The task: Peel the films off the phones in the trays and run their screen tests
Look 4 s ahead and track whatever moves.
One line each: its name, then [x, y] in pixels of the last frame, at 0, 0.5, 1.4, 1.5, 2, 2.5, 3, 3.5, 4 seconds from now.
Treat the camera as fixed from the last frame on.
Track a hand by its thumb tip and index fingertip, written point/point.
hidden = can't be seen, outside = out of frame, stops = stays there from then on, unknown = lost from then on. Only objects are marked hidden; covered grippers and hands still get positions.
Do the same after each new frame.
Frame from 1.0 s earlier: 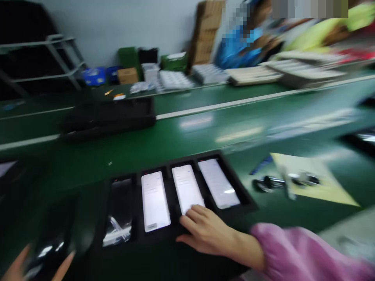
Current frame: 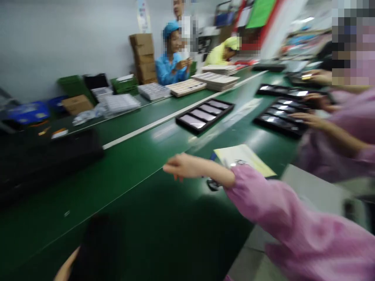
black smartphone: [97, 250] [124, 222] [122, 239] [122, 238] [112, 239] [111, 240] [119, 241] stops
left hand: [115, 233]/[99, 224] [132, 253]/[112, 217] outside/[111, 237] outside/[110, 238] outside/[103, 236] outside/[102, 233] outside/[112, 234] outside/[115, 234] outside/[114, 233]
right hand: [171, 158]/[167, 165] [132, 202]/[119, 224] [132, 268]/[126, 231] [128, 257]/[128, 230] [129, 275]/[126, 217] [128, 258]/[130, 218] [128, 253]/[131, 212] [135, 241]/[135, 210] [137, 240]/[133, 210]

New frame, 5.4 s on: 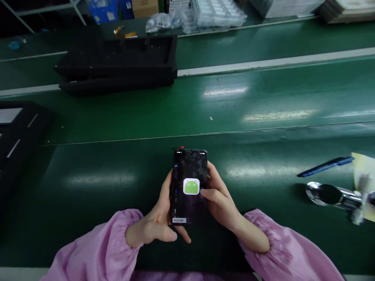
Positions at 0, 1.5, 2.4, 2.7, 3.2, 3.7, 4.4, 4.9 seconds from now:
black smartphone: [189, 187] [194, 191] [191, 189] [186, 185] [182, 179] [182, 179] [192, 194] [177, 174]
clear screen film with label: hidden hidden hidden hidden hidden hidden [192, 196] [183, 217]
left hand: [180, 240]/[170, 168] [181, 246]/[178, 175] [179, 246]/[174, 172] [175, 237]/[172, 169] [176, 237]/[170, 167] [175, 234]/[170, 166] [168, 242]/[178, 175] [154, 184]/[163, 162]
right hand: [199, 188]/[196, 158] [199, 179]/[202, 156] [204, 177]/[201, 152] [193, 199]/[189, 160] [178, 208]/[191, 159] [186, 203]/[191, 160] [191, 151]/[189, 152] [189, 259]/[178, 258]

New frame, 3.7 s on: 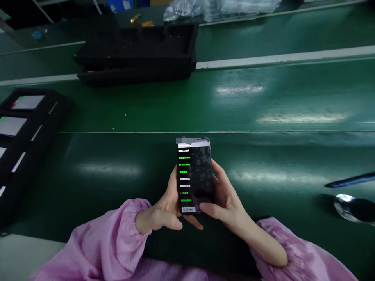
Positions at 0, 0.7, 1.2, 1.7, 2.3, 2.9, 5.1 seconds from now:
black smartphone: [195, 176] [204, 193] [189, 171] [193, 178] [192, 180] [193, 175] [191, 175]
clear screen film with label: hidden [206, 194] [196, 215] [195, 211] [178, 219] [183, 166] hidden
left hand: [187, 230]/[182, 162] [178, 237]/[189, 172] [167, 178]/[174, 158] [184, 205]/[179, 161] [151, 173]/[184, 164] [151, 168]/[185, 163] [161, 162]/[183, 158]
right hand: [199, 201]/[206, 157] [211, 148]/[207, 149] [203, 257]/[189, 254] [238, 236]/[218, 237] [209, 220]/[198, 216] [202, 172]/[194, 178] [234, 202]/[212, 189]

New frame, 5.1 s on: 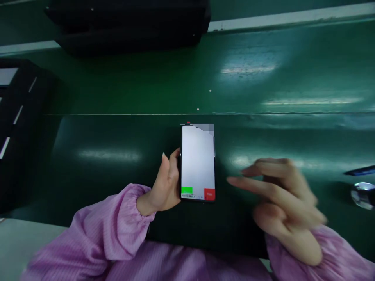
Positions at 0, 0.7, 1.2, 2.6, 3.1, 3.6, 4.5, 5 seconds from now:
black smartphone: [197, 162] [199, 164] [200, 165] [198, 155] [198, 151] [203, 174] [204, 171] [203, 170]
right hand: [255, 195]/[225, 179] [226, 180]/[213, 159] [220, 217]/[200, 187] [205, 207]/[195, 159] [206, 208]/[194, 158] [206, 195]/[204, 165] [207, 199]/[206, 148] [205, 197]/[206, 148]

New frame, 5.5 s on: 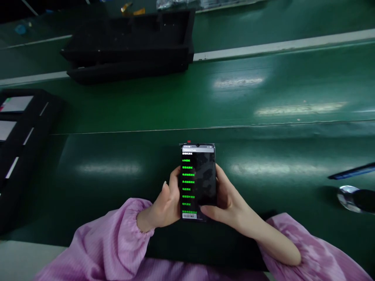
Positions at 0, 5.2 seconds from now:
black smartphone: [198, 182] [203, 167]
left hand: [165, 177]/[192, 164] [182, 166]/[183, 162]

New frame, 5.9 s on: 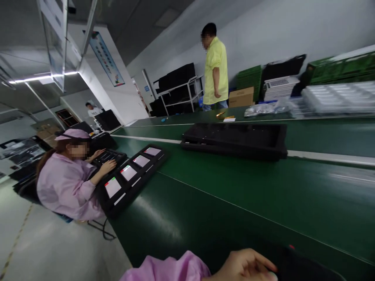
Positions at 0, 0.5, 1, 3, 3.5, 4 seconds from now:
black smartphone: [305, 269] outside outside outside hidden hidden
empty black tray: [234, 137] [234, 137] [234, 137] [234, 137] [368, 176] hidden
left hand: outside/[278, 273] [258, 252]/[261, 238] [267, 264]/[261, 244] unknown

